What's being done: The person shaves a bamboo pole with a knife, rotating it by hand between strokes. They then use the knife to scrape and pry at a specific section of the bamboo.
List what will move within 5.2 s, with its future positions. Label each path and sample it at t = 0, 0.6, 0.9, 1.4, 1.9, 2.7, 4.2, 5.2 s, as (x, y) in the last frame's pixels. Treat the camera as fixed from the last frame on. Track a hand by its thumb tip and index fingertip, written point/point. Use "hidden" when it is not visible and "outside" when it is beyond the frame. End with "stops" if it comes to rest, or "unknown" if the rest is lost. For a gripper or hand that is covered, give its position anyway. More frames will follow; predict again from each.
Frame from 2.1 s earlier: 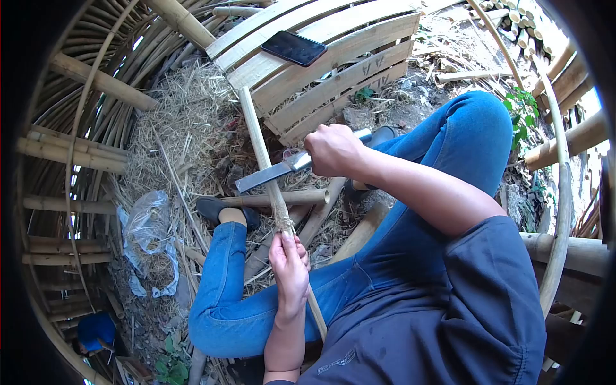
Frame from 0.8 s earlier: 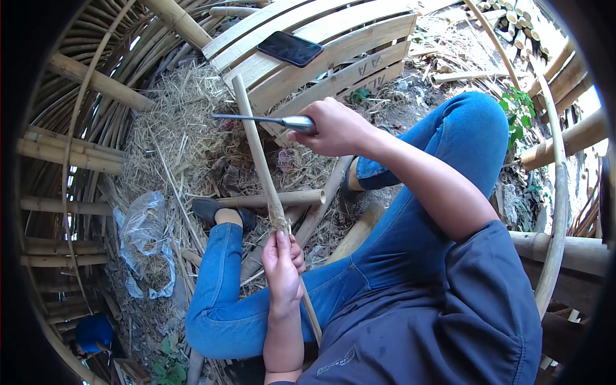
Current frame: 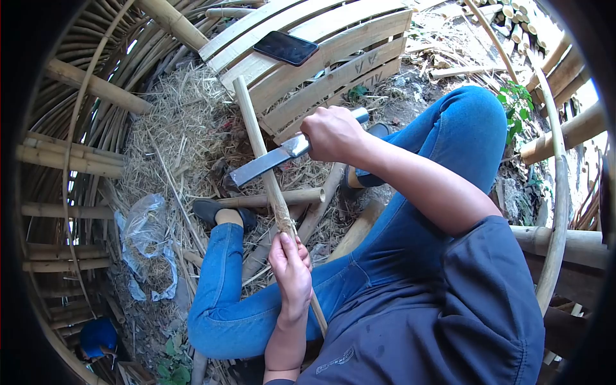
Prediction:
long pale bamboo strip: (279, 207) (290, 204) (298, 203) (283, 206) (275, 203) (273, 208) (281, 210) (300, 209)
metal-handled knife: (294, 148) (303, 106) (311, 86) (301, 122) (291, 165) (295, 152) (295, 168) (314, 95)
left hand: (282, 233)/(297, 243) (295, 235)/(308, 246) (302, 237)/(313, 247) (289, 228)/(299, 235) (279, 221)/(289, 226) (279, 224)/(291, 234) (289, 226)/(297, 240) (308, 236)/(311, 249)
right hand: (315, 145)/(316, 140) (323, 110)/(324, 107) (329, 97)/(330, 92) (322, 127)/(322, 122) (312, 164)/(315, 157) (312, 154)/(317, 148) (312, 165)/(314, 162) (331, 101)/(332, 98)

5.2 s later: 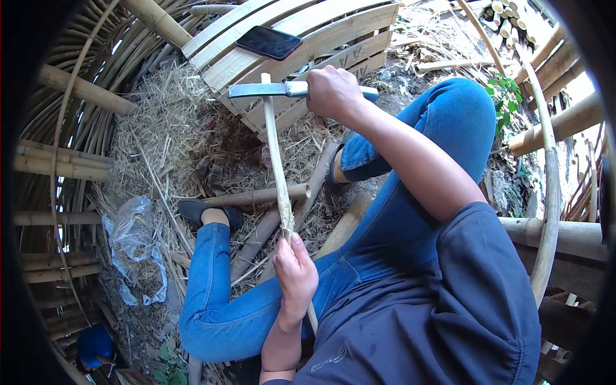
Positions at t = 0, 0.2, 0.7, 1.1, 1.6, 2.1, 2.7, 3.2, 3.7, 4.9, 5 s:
long pale bamboo strip: (285, 206) (283, 204) (252, 208) (275, 208) (260, 206) (251, 209) (251, 210) (255, 211) (258, 209) (264, 209) (270, 209)
metal-handled knife: (297, 90) (296, 80) (273, 160) (290, 101) (281, 141) (275, 183) (276, 156) (276, 162) (275, 161) (273, 150) (277, 145)
left hand: (294, 234)/(298, 247) (292, 232)/(299, 246) (260, 227)/(274, 240) (286, 233)/(292, 244) (266, 226)/(280, 241) (261, 229)/(275, 242) (262, 231)/(276, 242) (266, 229)/(278, 242) (269, 230)/(279, 242) (273, 228)/(286, 242) (278, 229)/(289, 243)
right hand: (314, 95)/(316, 92) (308, 90)/(312, 87) (293, 158)/(295, 153) (310, 105)/(310, 102) (300, 142)/(301, 139) (291, 174)/(293, 169) (294, 148)/(297, 146) (294, 155)/(295, 152) (293, 157)/(296, 153) (292, 153)/(293, 149) (296, 144)/(297, 139)

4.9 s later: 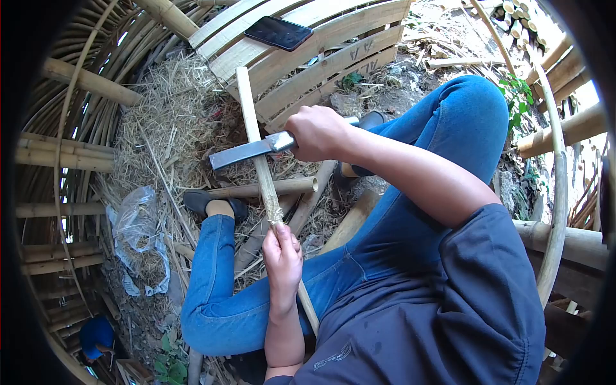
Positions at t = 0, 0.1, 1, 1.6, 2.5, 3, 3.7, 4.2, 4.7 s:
long pale bamboo strip: (270, 202) (276, 203) (263, 200) (272, 199) (257, 196) (231, 214) (250, 211) (247, 207) (259, 201)
metal-handled knife: (281, 141) (285, 137) (281, 144) (290, 107) (270, 135) (227, 159) (254, 155) (250, 126) (269, 100)
left hand: (280, 222)/(293, 237) (284, 223)/(295, 237) (269, 222)/(284, 238) (284, 227)/(295, 242) (263, 217)/(276, 234) (237, 228)/(255, 243) (254, 222)/(268, 233) (257, 224)/(269, 235) (268, 224)/(281, 239)
right hand: (301, 146)/(302, 141) (305, 137)/(306, 131) (300, 149)/(302, 142) (313, 110)/(314, 106) (289, 130)/(289, 116) (244, 160)/(241, 139) (268, 149)/(272, 148) (269, 122)/(270, 122) (289, 105)/(296, 101)

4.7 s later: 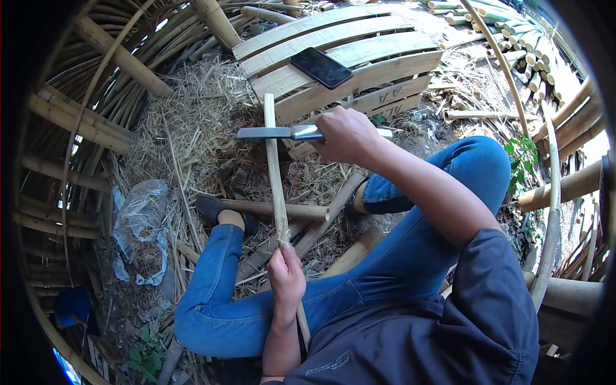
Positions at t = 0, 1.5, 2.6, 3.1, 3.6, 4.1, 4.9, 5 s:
metal-handled knife: (307, 133) (310, 149) (295, 180) (305, 152) (307, 137) (292, 177) (303, 144) (297, 163)
right hand: (324, 142)/(331, 139) (323, 152)/(326, 144) (312, 177)/(314, 174) (322, 152)/(323, 150) (323, 149)/(324, 145) (308, 184)/(312, 176) (316, 151)/(321, 148) (315, 168)/(319, 164)

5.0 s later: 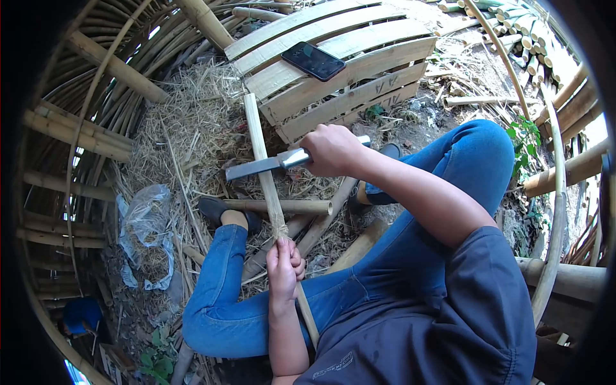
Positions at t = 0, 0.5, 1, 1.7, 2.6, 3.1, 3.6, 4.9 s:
long pale bamboo strip: (277, 218) (284, 220) (280, 218) (275, 220) (287, 217) (278, 220) (291, 216) (288, 220)
metal-handled knife: (294, 158) (301, 134) (295, 170) (299, 150) (314, 105) (294, 167) (313, 110) (303, 130)
left hand: (279, 236)/(290, 252) (288, 242)/(299, 257) (281, 235)/(292, 252) (279, 240)/(291, 255) (290, 239)/(302, 256) (281, 238)/(293, 253) (297, 242)/(307, 256) (293, 239)/(301, 253)
right hand: (312, 162)/(316, 157) (321, 136)/(322, 134) (315, 170)/(316, 165) (319, 152)/(319, 147) (332, 114)/(334, 111) (313, 168)/(315, 163) (329, 119)/(332, 114) (321, 140)/(324, 137)

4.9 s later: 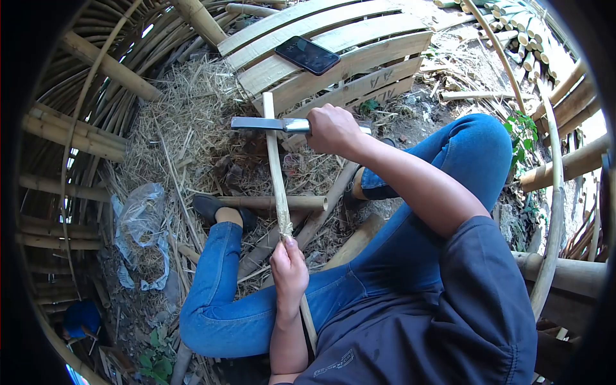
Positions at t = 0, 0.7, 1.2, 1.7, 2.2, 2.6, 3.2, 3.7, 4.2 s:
long pale bamboo strip: (283, 217) (264, 219) (281, 214) (264, 218) (264, 219) (275, 216) (258, 221) (265, 222) (275, 217)
metal-handled knife: (297, 125) (285, 169) (302, 107) (289, 171) (285, 172) (292, 123) (286, 137) (283, 170) (286, 153)
left hand: (288, 236)/(297, 250) (268, 238)/(283, 253) (284, 238)/(297, 255) (267, 236)/(279, 254) (269, 238)/(278, 258) (280, 240)/(289, 260) (259, 235)/(273, 239) (258, 236)/(279, 246) (275, 236)/(289, 250)
right hand: (316, 135)/(318, 132) (305, 168)/(306, 164) (320, 116)/(322, 112) (311, 169)/(310, 164) (308, 169)/(307, 163) (308, 130)/(309, 124) (291, 155)/(300, 147) (305, 172)/(308, 167) (306, 152)/(309, 150)

